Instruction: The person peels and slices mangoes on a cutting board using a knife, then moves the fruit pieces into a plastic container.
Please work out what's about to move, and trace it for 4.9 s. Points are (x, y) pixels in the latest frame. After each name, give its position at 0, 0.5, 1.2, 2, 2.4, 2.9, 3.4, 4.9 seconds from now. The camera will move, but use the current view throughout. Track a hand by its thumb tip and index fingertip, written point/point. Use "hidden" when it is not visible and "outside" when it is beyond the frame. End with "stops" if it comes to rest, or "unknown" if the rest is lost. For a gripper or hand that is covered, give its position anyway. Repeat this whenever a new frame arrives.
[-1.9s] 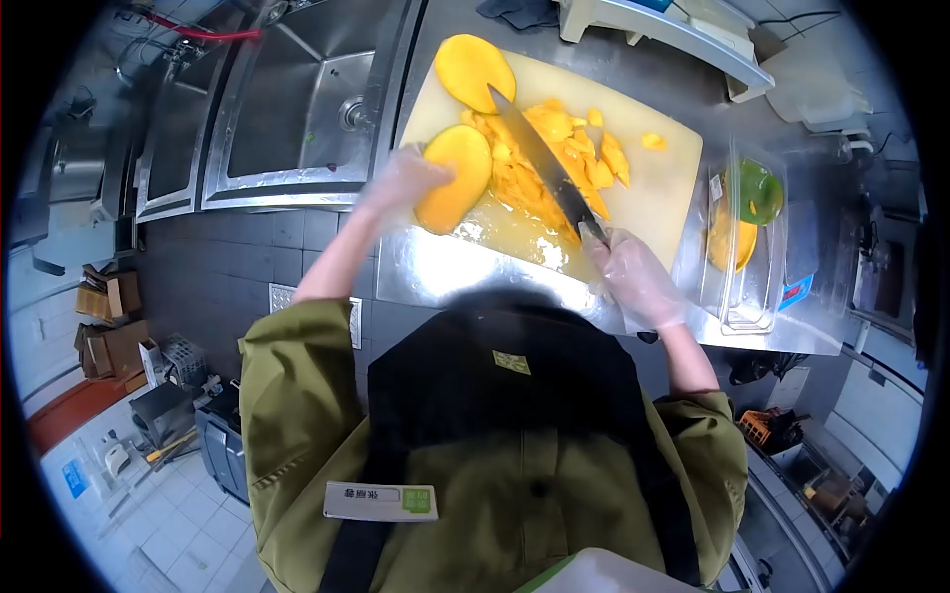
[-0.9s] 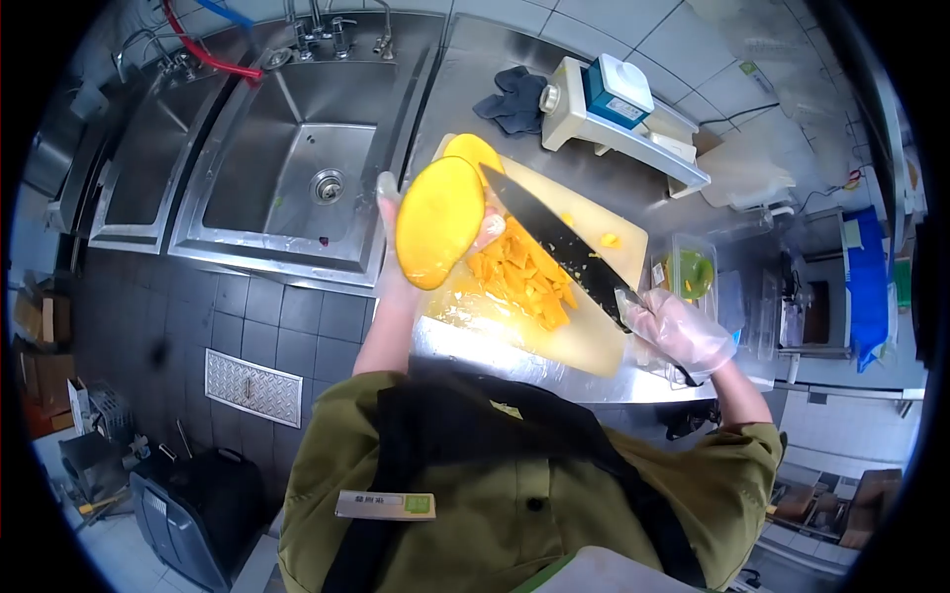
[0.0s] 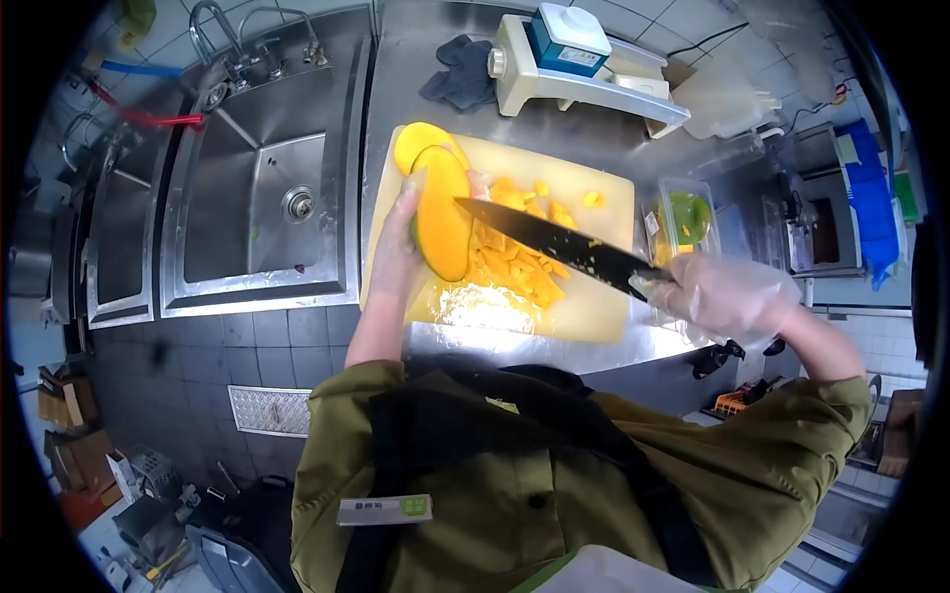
large kitchen knife with black handle: (579, 252) (581, 286) (605, 251) (600, 238) (609, 245) (609, 245) (609, 245) (543, 251)
mango half with green skin: (442, 215) (435, 204) (436, 200) (489, 205) (536, 243) (535, 233) (517, 236) (485, 235)
left hand: (411, 183)/(436, 168) (401, 182)/(422, 159) (420, 182)/(423, 154) (463, 207)/(452, 164) (502, 236)/(487, 188) (496, 201)/(507, 191) (493, 235)/(504, 219) (512, 275)/(518, 255)
right hand: (658, 291)/(684, 306) (651, 315)/(677, 320) (668, 295)/(692, 323) (618, 283)/(629, 260) (570, 241)/(551, 232) (579, 219)/(542, 201) (537, 258)/(537, 227) (593, 294)/(587, 278)

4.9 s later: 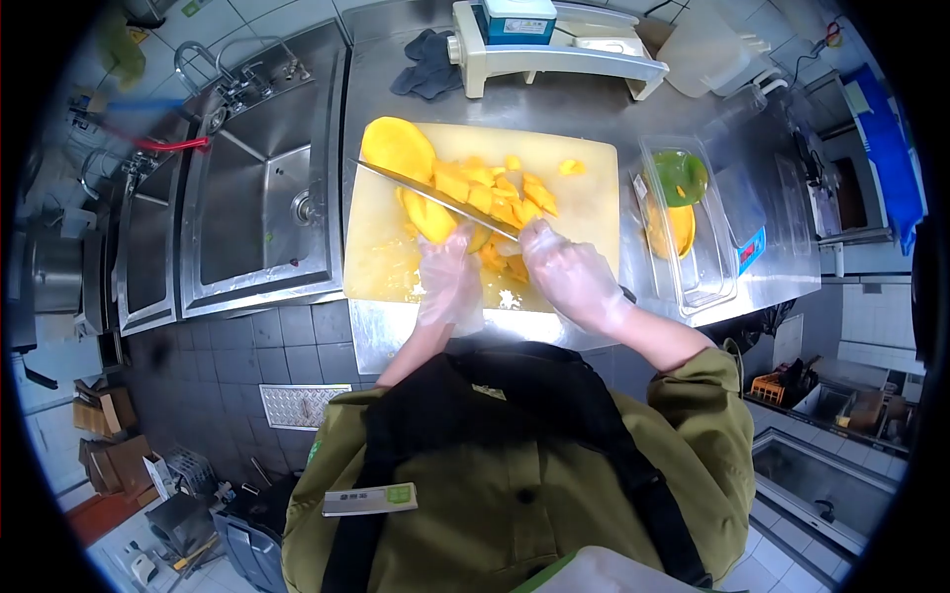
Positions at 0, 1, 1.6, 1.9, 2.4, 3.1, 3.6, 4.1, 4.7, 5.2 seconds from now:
large kitchen knife with black handle: (478, 216) (495, 228) (472, 207) (485, 208) (427, 256) (447, 235) (408, 253) (399, 252) (440, 234) (396, 239)
mango half with green skin: (435, 211) (446, 233) (439, 232) (430, 243) (394, 269) (380, 272) (390, 269) (394, 262) (392, 254) (377, 250)
left hand: (466, 247)/(471, 227) (474, 261)/(460, 228) (474, 267)/(457, 236) (444, 269)/(429, 244) (385, 281)/(392, 267) (369, 288)/(370, 269) (384, 286)/(381, 264) (413, 288)/(395, 256) (401, 285)/(387, 261) (336, 247)/(348, 224)
right hand: (545, 257)/(538, 241) (546, 287)/(549, 277) (529, 262)/(529, 249) (529, 255)/(527, 253) (482, 294)/(480, 289) (487, 275)/(487, 271) (476, 291)/(472, 277) (467, 279)/(465, 272) (468, 268)/(470, 265) (458, 264)/(455, 257)

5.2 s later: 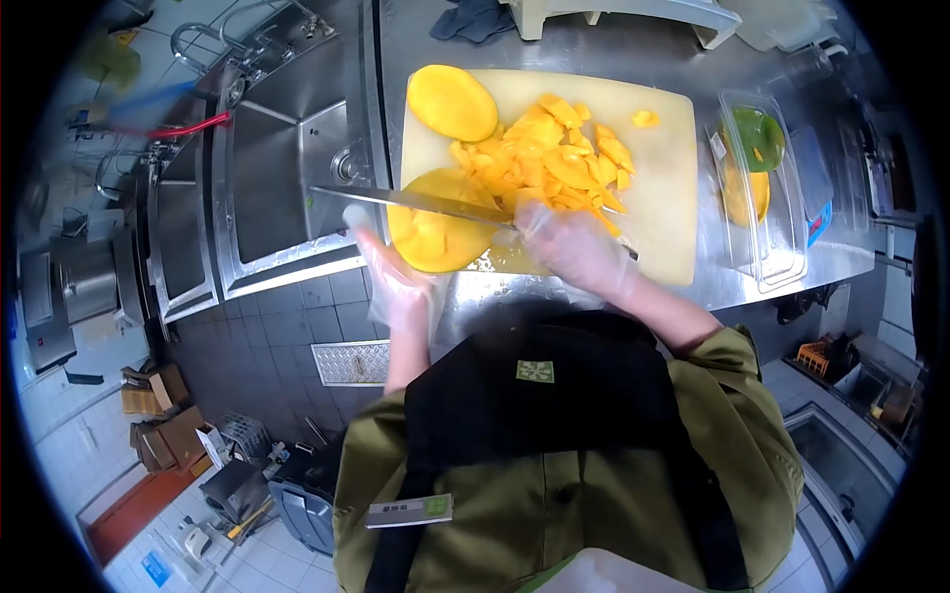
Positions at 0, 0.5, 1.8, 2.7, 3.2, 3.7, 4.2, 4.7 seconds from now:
large kitchen knife with black handle: (463, 211) (457, 184) (472, 171) (468, 204) (556, 170) (558, 175) (584, 176) (608, 157)
mango half with green skin: (441, 224) (458, 216) (470, 209) (453, 182) (511, 188) (529, 186) (523, 170) (541, 175)
left hand: (392, 225)/(403, 195) (438, 215)/(430, 183) (455, 228)/(468, 196) (469, 225)/(465, 203) (510, 231)/(520, 199) (519, 223)/(528, 188) (539, 212)/(533, 198) (555, 201)/(536, 166)
right hand: (535, 235)/(532, 226) (532, 206)/(523, 195) (522, 198)/(547, 201) (553, 223)/(540, 208) (612, 219)/(609, 211) (624, 223)/(618, 211) (635, 230)/(636, 219) (637, 218)/(640, 211)

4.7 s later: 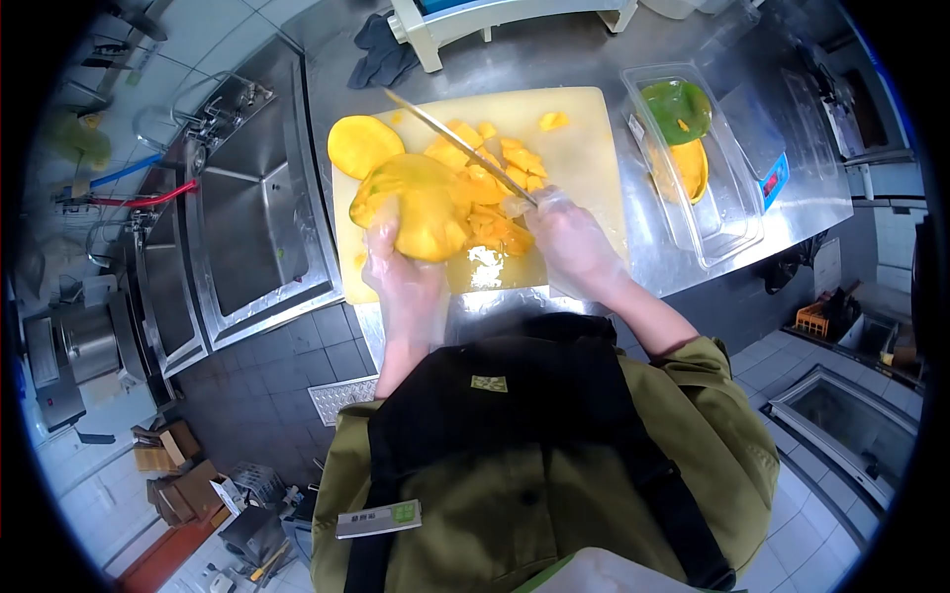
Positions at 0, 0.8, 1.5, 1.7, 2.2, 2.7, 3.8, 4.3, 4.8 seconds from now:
large kitchen knife with black handle: (493, 169) (473, 197) (477, 188) (471, 187) (407, 257) (399, 256) (433, 214) (429, 208) (445, 206)
mango half with green skin: (411, 205) (415, 211) (415, 209) (416, 213) (364, 268) (374, 260) (391, 238) (392, 232) (412, 229)
left hand: (428, 225)/(406, 197) (432, 201)/(440, 191) (462, 219)/(456, 205) (464, 225)/(441, 216) (378, 285)/(377, 252) (369, 257)/(377, 236) (393, 246)/(399, 220) (420, 252)/(416, 230) (413, 245)/(416, 226)
right hand: (533, 220)/(538, 213) (554, 239)/(546, 225) (543, 224)/(541, 216) (534, 227)/(535, 223) (465, 279)/(465, 272) (458, 281)/(453, 269) (483, 254)/(490, 259) (493, 261)/(493, 254) (495, 256)/(494, 249)

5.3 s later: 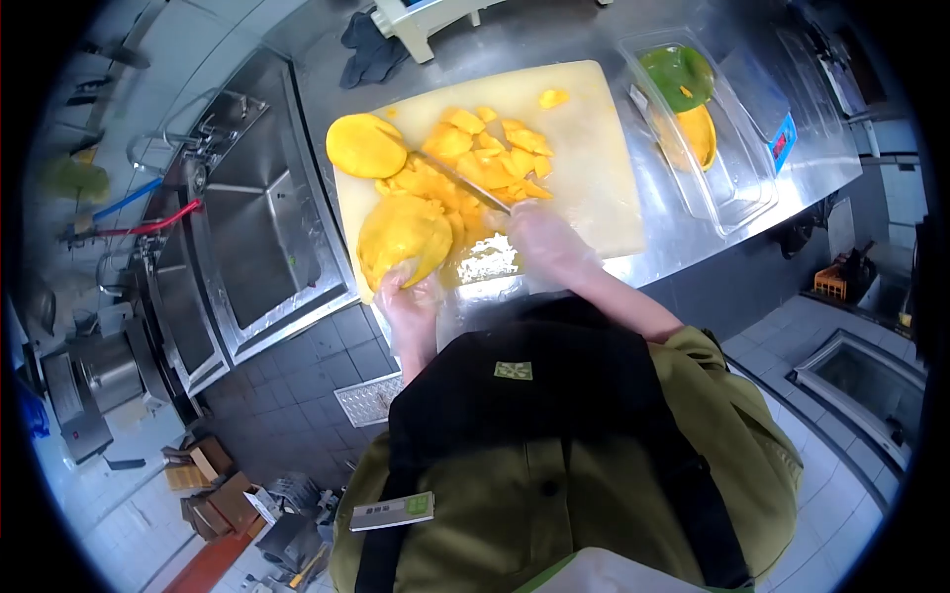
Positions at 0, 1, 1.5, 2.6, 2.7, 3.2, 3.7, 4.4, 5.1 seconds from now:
large kitchen knife with black handle: (472, 188) (433, 199) (496, 161) (455, 185) (459, 181) (463, 192) (521, 136) (469, 175) (486, 178)
mango half with green skin: (405, 239) (416, 228) (420, 208) (408, 194) (410, 198) (462, 183) (457, 185) (468, 160) (487, 155)
left hand: (408, 261)/(405, 233) (410, 245)/(412, 222) (429, 236)/(410, 203) (446, 211)/(453, 195) (454, 199)/(460, 180) (475, 227)/(456, 212) (482, 221)/(460, 211) (473, 202)/(461, 183) (472, 198)/(477, 200)
right hand: (513, 231)/(516, 230) (497, 241)/(494, 228) (545, 216)/(547, 214) (532, 223)/(526, 214) (532, 222)/(528, 213) (538, 228)/(531, 214) (562, 195)/(561, 187) (546, 221)/(538, 211) (563, 205)/(558, 190)

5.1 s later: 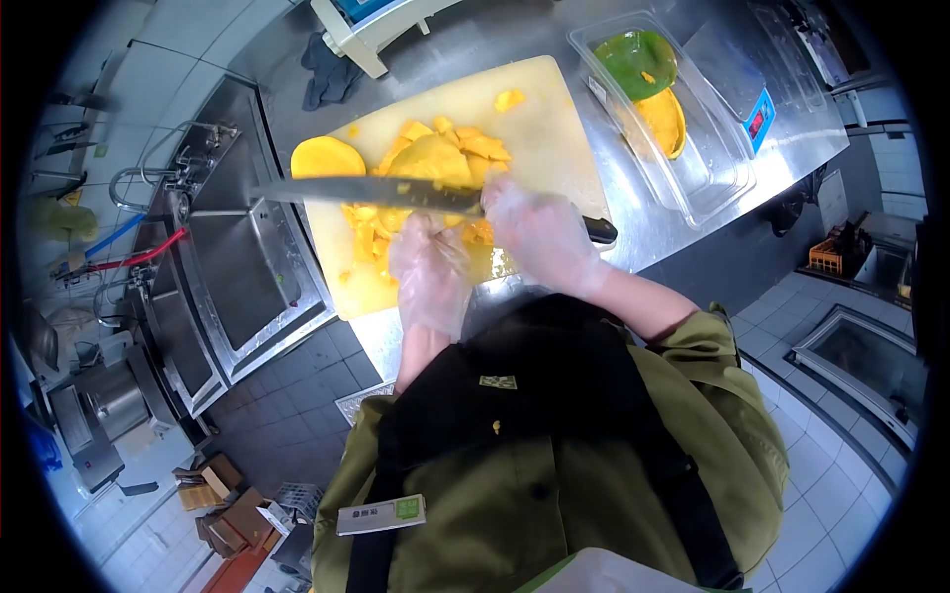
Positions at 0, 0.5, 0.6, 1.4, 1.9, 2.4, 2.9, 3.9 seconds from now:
large kitchen knife with black handle: (430, 196) (436, 200) (438, 199) (452, 168) (459, 155) (461, 148) (503, 138) (418, 170)
mango half with green skin: (430, 172) (433, 178) (431, 172) (431, 201) (439, 205) (431, 184) (452, 210) (412, 190)
left hand: (419, 216)/(425, 218) (443, 225)/(443, 222) (440, 227)/(440, 216) (454, 216)/(455, 218) (452, 231)/(457, 231) (435, 218)/(429, 221) (401, 203)/(404, 201) (425, 195)/(423, 171)
right hand: (510, 214)/(505, 199) (529, 225)/(521, 215) (531, 223)/(523, 213) (525, 216)/(519, 204) (512, 202)/(508, 191) (517, 199)/(517, 192) (534, 182)/(543, 187) (509, 196)/(498, 179)

